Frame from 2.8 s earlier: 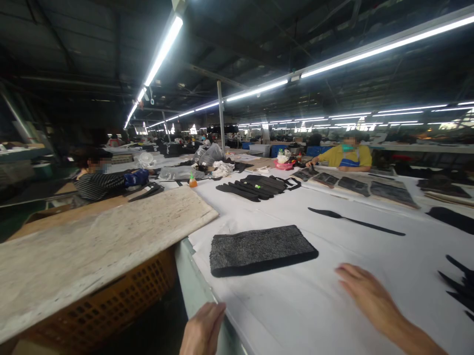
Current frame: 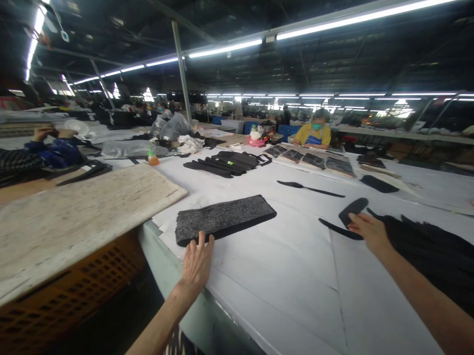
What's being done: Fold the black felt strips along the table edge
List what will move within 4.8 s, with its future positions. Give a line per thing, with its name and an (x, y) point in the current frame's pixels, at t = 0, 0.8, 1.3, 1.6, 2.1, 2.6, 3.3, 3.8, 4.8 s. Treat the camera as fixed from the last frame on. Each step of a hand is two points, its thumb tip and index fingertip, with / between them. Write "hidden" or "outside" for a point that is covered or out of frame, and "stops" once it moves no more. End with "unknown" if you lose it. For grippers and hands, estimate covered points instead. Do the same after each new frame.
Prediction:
black felt strip: hidden (264, 259) (260, 259) (261, 261) (261, 261) (260, 260) (262, 260) (263, 266) (235, 279)
left hand: (197, 254)/(211, 238) (213, 272)/(214, 263) (201, 282)/(214, 273) (203, 276)/(211, 278) (203, 274)/(210, 273) (202, 281)/(206, 283) (184, 289)/(205, 275) (184, 283)/(195, 277) (168, 308)/(166, 320)

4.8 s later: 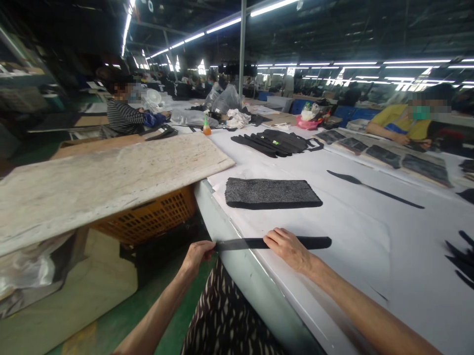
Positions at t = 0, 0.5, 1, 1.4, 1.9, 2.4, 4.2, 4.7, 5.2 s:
black felt strip: (271, 243) (250, 250) (233, 259) (232, 259) (232, 258) (220, 260) outside hidden hidden
right hand: (274, 241)/(267, 245) (280, 244)/(274, 249) (257, 247)/(255, 253) (257, 249)/(255, 253) (275, 243)/(272, 249) (264, 247)/(262, 252) outside unknown

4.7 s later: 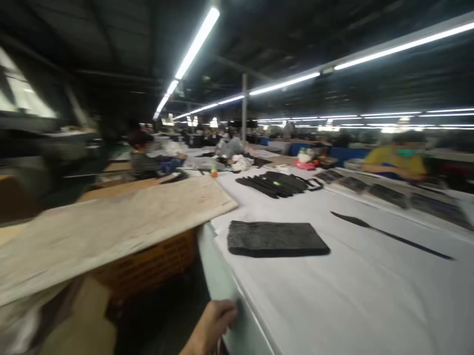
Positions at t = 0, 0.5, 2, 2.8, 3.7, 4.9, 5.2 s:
left hand: (237, 321)/(235, 333) (242, 318)/(248, 323) (238, 274)/(244, 265) (249, 263)/(256, 255) (265, 278)/(265, 279) (250, 300)/(253, 304) (251, 304)/(253, 307)

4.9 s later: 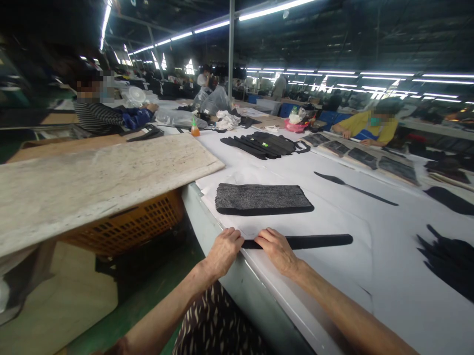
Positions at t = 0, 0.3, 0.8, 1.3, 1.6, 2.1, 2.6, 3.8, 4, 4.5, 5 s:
black felt strip: (293, 242) (294, 243) (293, 243) (290, 244) (284, 243) (267, 249) (248, 256) (223, 268) (223, 268) (212, 276) (210, 283)
left hand: (237, 246)/(240, 248) (238, 248)/(240, 250) (225, 245)/(240, 242) (221, 237)/(226, 239) (234, 240)/(230, 252) (214, 249)/(210, 260) (196, 262)/(191, 272) (235, 259)/(230, 268) (235, 259)/(229, 268) (219, 269)/(213, 279) (220, 272)/(213, 287)
right hand: (259, 241)/(256, 246) (261, 245)/(257, 248) (259, 246)/(250, 244) (255, 247)/(247, 246) (248, 247)/(242, 248) (265, 245)/(259, 252) (281, 247)/(275, 253) (263, 250)/(261, 257) (270, 248)/(266, 255) (260, 254)/(260, 260) (279, 247)/(271, 251)

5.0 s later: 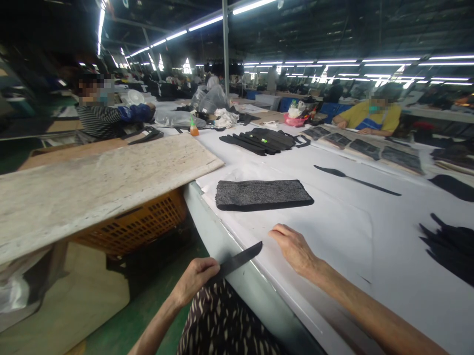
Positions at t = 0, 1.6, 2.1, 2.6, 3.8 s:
black felt strip: (212, 276) (290, 222) hidden hidden hidden
right hand: (279, 240)/(270, 245) (342, 217)/(344, 220) unknown

